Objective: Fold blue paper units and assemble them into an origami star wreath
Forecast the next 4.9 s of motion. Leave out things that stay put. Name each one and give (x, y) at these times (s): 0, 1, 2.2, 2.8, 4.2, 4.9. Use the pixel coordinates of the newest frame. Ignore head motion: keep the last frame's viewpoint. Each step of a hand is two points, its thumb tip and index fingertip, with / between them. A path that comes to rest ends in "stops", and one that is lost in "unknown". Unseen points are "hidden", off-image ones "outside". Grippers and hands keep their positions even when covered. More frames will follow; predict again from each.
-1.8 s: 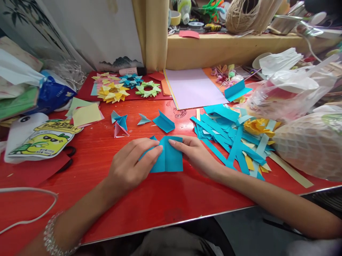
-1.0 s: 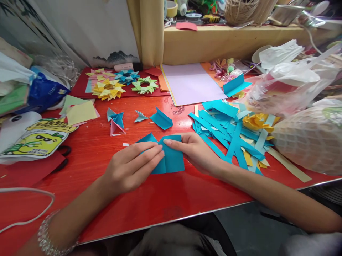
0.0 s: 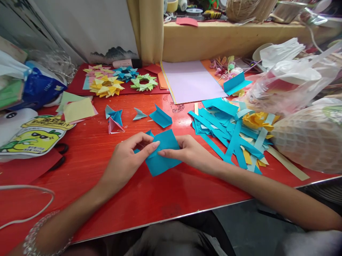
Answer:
right hand: (158, 153)/(160, 154) (158, 152)/(160, 153) (157, 154)/(158, 153) (158, 154)/(161, 151) (162, 142)/(159, 137) (161, 146)/(162, 152)

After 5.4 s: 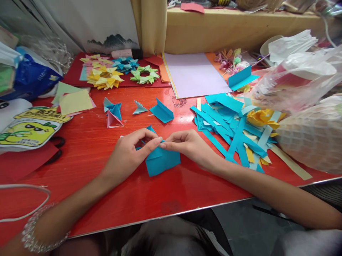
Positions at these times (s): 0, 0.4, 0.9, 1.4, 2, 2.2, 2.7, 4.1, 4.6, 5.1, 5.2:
blue origami paper square: (162, 158) (154, 156) (160, 125) (166, 138) (162, 147) (164, 149) (163, 150) (158, 135) (164, 135) (163, 139) (162, 141)
left hand: (162, 140)/(159, 146) (153, 135)/(150, 142) (144, 125)/(142, 131) (159, 138)/(156, 139) (156, 135)/(156, 142) (157, 137)/(157, 143) (159, 139)/(158, 145) (146, 127)/(145, 134) (160, 140)/(154, 141) (159, 138)/(154, 139) (158, 137)/(154, 134)
right hand: (160, 145)/(165, 152) (159, 147)/(172, 155) (166, 129)/(164, 131) (168, 131)/(165, 138) (165, 139)/(156, 133) (165, 136)/(163, 137) (163, 144)/(156, 142) (166, 127)/(169, 139) (158, 144)/(164, 147) (165, 133)/(169, 141) (166, 133)/(167, 141)

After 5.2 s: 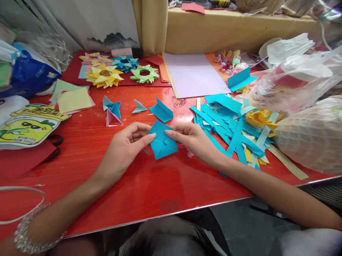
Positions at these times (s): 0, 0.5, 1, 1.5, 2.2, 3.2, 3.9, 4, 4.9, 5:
blue origami paper square: (162, 140) (165, 141) (164, 145) (163, 148) (164, 150) (163, 138) (158, 135) (157, 136) (157, 145) (156, 145)
left hand: (158, 136)/(154, 133) (154, 134)/(159, 129) (156, 138)/(162, 136) (160, 139)/(161, 135) (159, 137)/(156, 146) (158, 138)/(155, 133) (146, 131)/(151, 130) (148, 131)/(150, 126) (157, 138)/(157, 133) (157, 138)/(156, 134)
right hand: (166, 132)/(167, 140) (171, 129)/(164, 127) (166, 132)/(165, 130) (163, 135)/(161, 140) (164, 135)/(165, 140) (164, 132)/(161, 139) (169, 134)/(162, 133) (167, 137)/(159, 135) (162, 139)/(162, 140) (161, 141)/(161, 143)

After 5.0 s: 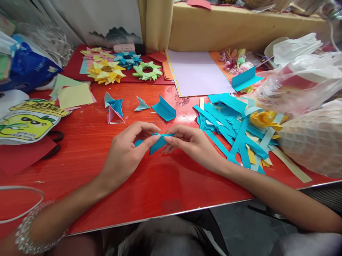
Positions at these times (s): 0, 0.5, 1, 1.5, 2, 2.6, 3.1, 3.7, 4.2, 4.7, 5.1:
blue origami paper square: (159, 144) (160, 140) (161, 141) (161, 136) (164, 131) (165, 130) (164, 134) stops
left hand: (160, 137)/(159, 133) (163, 137)/(156, 142) (162, 137)/(155, 144) (161, 138)/(152, 143) (160, 134)/(160, 127) (155, 133)/(160, 128) (157, 136)/(161, 132) (155, 134)/(160, 132) (163, 137)/(157, 136) (164, 138)/(158, 128) (163, 138)/(158, 148)
right hand: (164, 140)/(164, 142) (167, 136)/(165, 142) (166, 139)/(165, 146) (167, 136)/(167, 143) (170, 129)/(169, 127) (174, 126)/(170, 123) (173, 130)/(167, 128) (173, 130)/(168, 130) (171, 133)/(167, 132) (167, 136)/(170, 132) (166, 134)/(166, 130)

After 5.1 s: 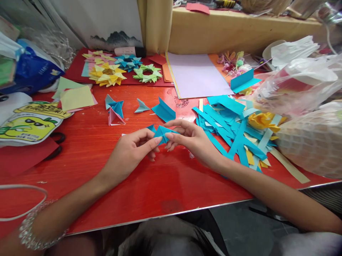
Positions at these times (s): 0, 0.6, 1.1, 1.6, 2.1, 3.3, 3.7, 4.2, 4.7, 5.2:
blue origami paper square: (163, 134) (164, 136) (163, 140) (159, 145) (158, 140) (158, 134) (159, 140) (157, 151) (129, 111) (132, 113)
blue origami paper square: (151, 129) (151, 129) (151, 129) (151, 129) (151, 129) (151, 129) (151, 129) (151, 129) (151, 129) (160, 146)
left hand: (163, 139)/(157, 149) (166, 144)/(162, 144) (164, 139)/(159, 141) (162, 137)/(158, 144) (160, 142)/(163, 134) (152, 125)/(151, 134) (156, 135)/(155, 142) (161, 142)/(155, 154) (132, 112)/(129, 102) (155, 133)/(152, 134)
right hand: (166, 135)/(165, 131) (165, 134)/(168, 138) (160, 148)/(162, 153) (160, 152)/(159, 158) (165, 140)/(161, 146) (162, 139)/(165, 151) (161, 149)/(165, 159) (159, 158)/(165, 169) (169, 128)/(172, 144) (164, 138)/(163, 137)

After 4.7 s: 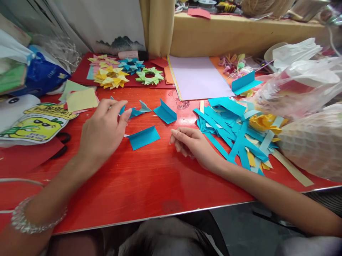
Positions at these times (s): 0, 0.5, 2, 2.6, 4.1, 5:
blue origami paper square: (144, 138) (161, 146) (170, 152) (169, 153) (165, 147) (167, 147)
left hand: (134, 113)/(132, 103) (156, 134)/(153, 134) (163, 146)/(164, 146) (168, 147)/(165, 141) (162, 135)/(156, 142) (165, 141)/(157, 149)
right hand: (170, 129)/(173, 145) (165, 138)/(164, 138) (168, 136)/(164, 139) (167, 138)/(164, 141) (160, 150)/(162, 152) (160, 152)/(163, 151)

